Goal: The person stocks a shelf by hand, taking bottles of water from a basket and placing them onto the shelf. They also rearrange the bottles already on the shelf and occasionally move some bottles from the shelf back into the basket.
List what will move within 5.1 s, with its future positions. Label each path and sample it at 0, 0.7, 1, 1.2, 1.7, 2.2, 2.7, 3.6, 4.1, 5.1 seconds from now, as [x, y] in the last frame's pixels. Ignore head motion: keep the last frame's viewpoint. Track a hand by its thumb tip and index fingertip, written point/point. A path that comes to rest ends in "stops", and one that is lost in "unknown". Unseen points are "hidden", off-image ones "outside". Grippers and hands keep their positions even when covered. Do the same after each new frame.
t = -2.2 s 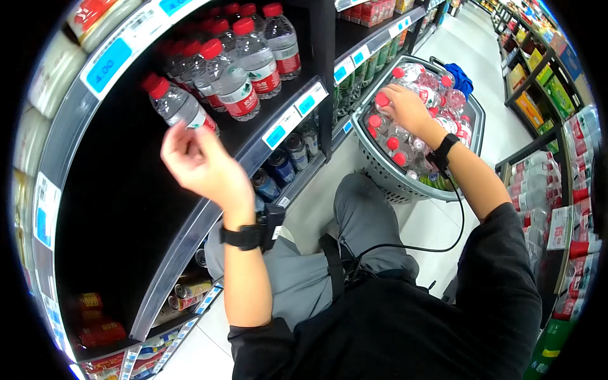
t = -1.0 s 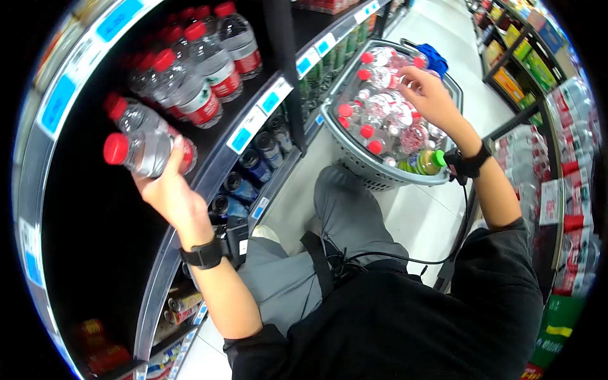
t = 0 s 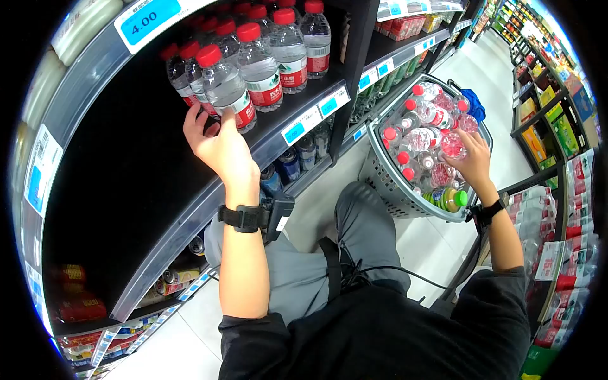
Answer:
red-capped water bottle: [226, 90] [229, 88] [229, 88] [229, 88] [223, 95] [213, 88] [209, 84] [198, 74] [222, 53] hidden
red-capped water bottle: [454, 144] [315, 107] [386, 139] [440, 168] [438, 191] [432, 190] [432, 192] [432, 190] [415, 193] [205, 86]
left hand: [235, 104]/[201, 100] [340, 126]/[307, 94] [347, 146]/[338, 115] [236, 78]/[213, 56] [234, 83]/[191, 50] [222, 76]/[189, 48] [217, 71]/[207, 55] [198, 59]/[177, 55] [381, 204]/[368, 179] [226, 84]/[213, 77]
right hand: [449, 156]/[455, 128] [343, 162]/[354, 112] [364, 166]/[388, 118] [421, 179]/[442, 149] [427, 195]/[446, 176] [418, 202]/[436, 175] [418, 201]/[436, 176] [418, 200]/[436, 175] [412, 201]/[416, 171] [421, 198]/[428, 197]

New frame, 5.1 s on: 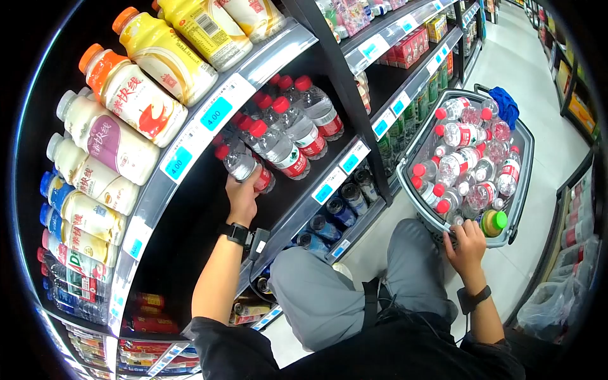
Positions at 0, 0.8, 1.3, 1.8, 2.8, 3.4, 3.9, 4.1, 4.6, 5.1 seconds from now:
red-capped water bottle: [488, 110] [488, 110] [488, 110] [486, 118] [390, 173] [332, 158] [250, 185] [252, 181] [261, 168] [260, 173]
red-capped water bottle: hidden hidden hidden hidden hidden [497, 132] [497, 130] [500, 130] [509, 126] [403, 162]
left hand: [259, 165]/[250, 159] [350, 197]/[350, 174] [374, 216]/[376, 203] [374, 214]/[374, 207] [402, 210]/[387, 178] [351, 191]/[330, 167] [275, 189]/[252, 182] [275, 186]/[254, 179] [280, 175]/[254, 170] [346, 199]/[334, 178]
right hand: [448, 230]/[455, 229] [450, 233]/[456, 234] [451, 223]/[461, 228] [487, 116]/[482, 107] [407, 125]/[403, 103] [490, 123]/[501, 116] [489, 126]/[502, 116] [492, 126]/[503, 117] [523, 121]/[523, 124] [446, 173]/[441, 156]

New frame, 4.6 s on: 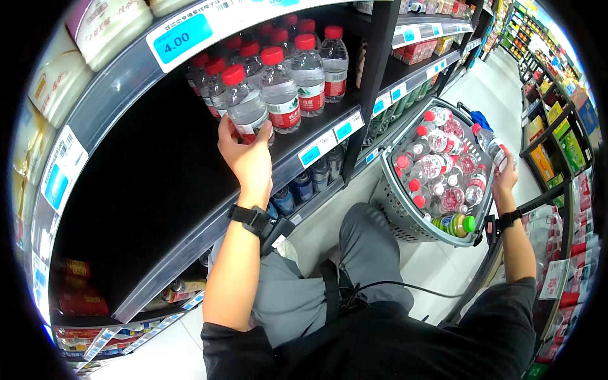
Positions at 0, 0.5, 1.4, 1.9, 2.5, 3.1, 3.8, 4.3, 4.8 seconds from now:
red-capped water bottle: [492, 147] [428, 144] [165, 123] [170, 92] hidden hidden hidden [181, 94] [181, 94]
grey shopping basket: [437, 171] [437, 171] [437, 171] [437, 171] [437, 171] [436, 174] [441, 177] [442, 181] [432, 201]
left hand: [271, 120]/[236, 108] [383, 164]/[368, 136] [170, 114]/[155, 110] [179, 91]/[167, 83] [192, 119]/[184, 114] [202, 185]/[199, 173] [203, 186]/[198, 178] [208, 193]/[200, 182] [210, 195]/[201, 182]
right hand: [505, 148]/[504, 151] [465, 166]/[457, 150] [441, 221]/[448, 211] [426, 227]/[435, 220] [424, 228]/[433, 218] [425, 231]/[433, 219] [422, 227]/[431, 219] [410, 226]/[424, 227] [388, 259]/[405, 261]

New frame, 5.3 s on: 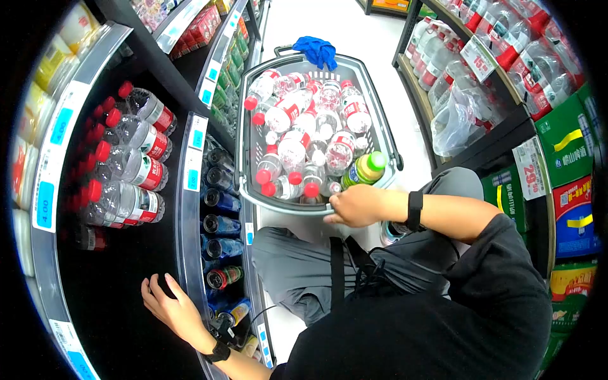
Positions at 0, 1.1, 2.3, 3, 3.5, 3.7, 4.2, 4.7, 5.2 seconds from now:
red-capped water bottle: [282, 114] [298, 107] [215, 218] [99, 256] [96, 241] [95, 240] [86, 268] hidden hidden
red-capped water bottle: hidden [343, 121] [363, 107] [348, 132] [348, 138] [342, 143] [292, 250] [104, 264] [104, 245]
grey shopping basket: [315, 133] [306, 154] stops
left hand: [165, 275]/[154, 275] [307, 121]/[289, 118] [238, 242]/[191, 209] [100, 243]/[90, 249] [96, 237]/[83, 236] [91, 239]/[80, 236] [296, 256]/[294, 228] [108, 254]/[98, 249] [109, 236]/[101, 239]
right hand: [327, 220]/[344, 204] [325, 103]/[328, 104] [369, 62]/[344, 72] [351, 91]/[324, 99] [351, 97]/[324, 106] [346, 100]/[317, 112] [299, 205]/[286, 222] [317, 217]/[307, 240] [315, 207]/[311, 226]

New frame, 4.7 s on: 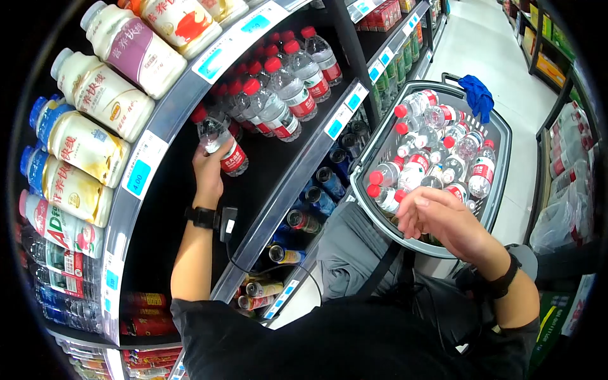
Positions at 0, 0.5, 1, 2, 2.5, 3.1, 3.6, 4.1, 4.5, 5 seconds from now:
red-capped water bottle: [220, 142] [227, 132] [228, 126] [228, 126] [228, 126] [228, 126] [228, 126] hidden hidden hidden
red-capped water bottle: [482, 173] [482, 173] [482, 173] [480, 169] [480, 163] [433, 145] [255, 162] [244, 138] [241, 133] [254, 124]
left hand: [231, 137]/[223, 130] [237, 128]/[227, 127] [241, 139]/[237, 131] [408, 203]/[405, 199] [407, 200]/[403, 195] [402, 187]/[411, 177] [244, 158]/[262, 153] [257, 143]/[247, 141] [253, 140]/[242, 137] [324, 140]/[322, 137]
right hand: [418, 196]/[400, 212] [420, 193]/[408, 207] [412, 192]/[413, 194] [480, 190]/[476, 162] [476, 170]/[478, 149] [452, 178]/[453, 144] [411, 220]/[394, 209] [409, 219]/[399, 211] [412, 225]/[407, 218] [409, 227]/[410, 222]

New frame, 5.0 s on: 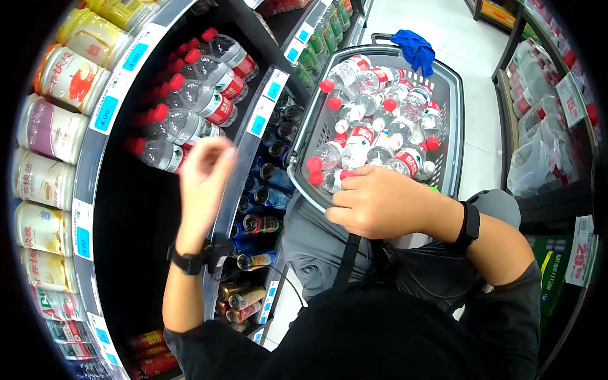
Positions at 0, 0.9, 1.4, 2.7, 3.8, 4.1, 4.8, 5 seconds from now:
red-capped water bottle: [344, 73] [331, 79] [174, 194] [178, 157] stops
red-capped water bottle: [346, 96] [346, 96] [346, 96] [359, 105] [230, 184] [161, 219] [143, 177] [145, 171]
left hand: [232, 149]/[231, 146] [324, 81]/[306, 83] [156, 160]/[154, 174] [367, 103]/[365, 85] [227, 198]/[240, 184] [153, 213]/[163, 206] [150, 179]/[144, 179] [147, 177]/[142, 173]
right hand: [350, 219]/[351, 213] [387, 200]/[393, 197] [360, 202]/[365, 197] [380, 216]/[377, 213] [371, 198]/[367, 192] [373, 202]/[369, 194] [385, 218]/[376, 205] [386, 211]/[379, 199]

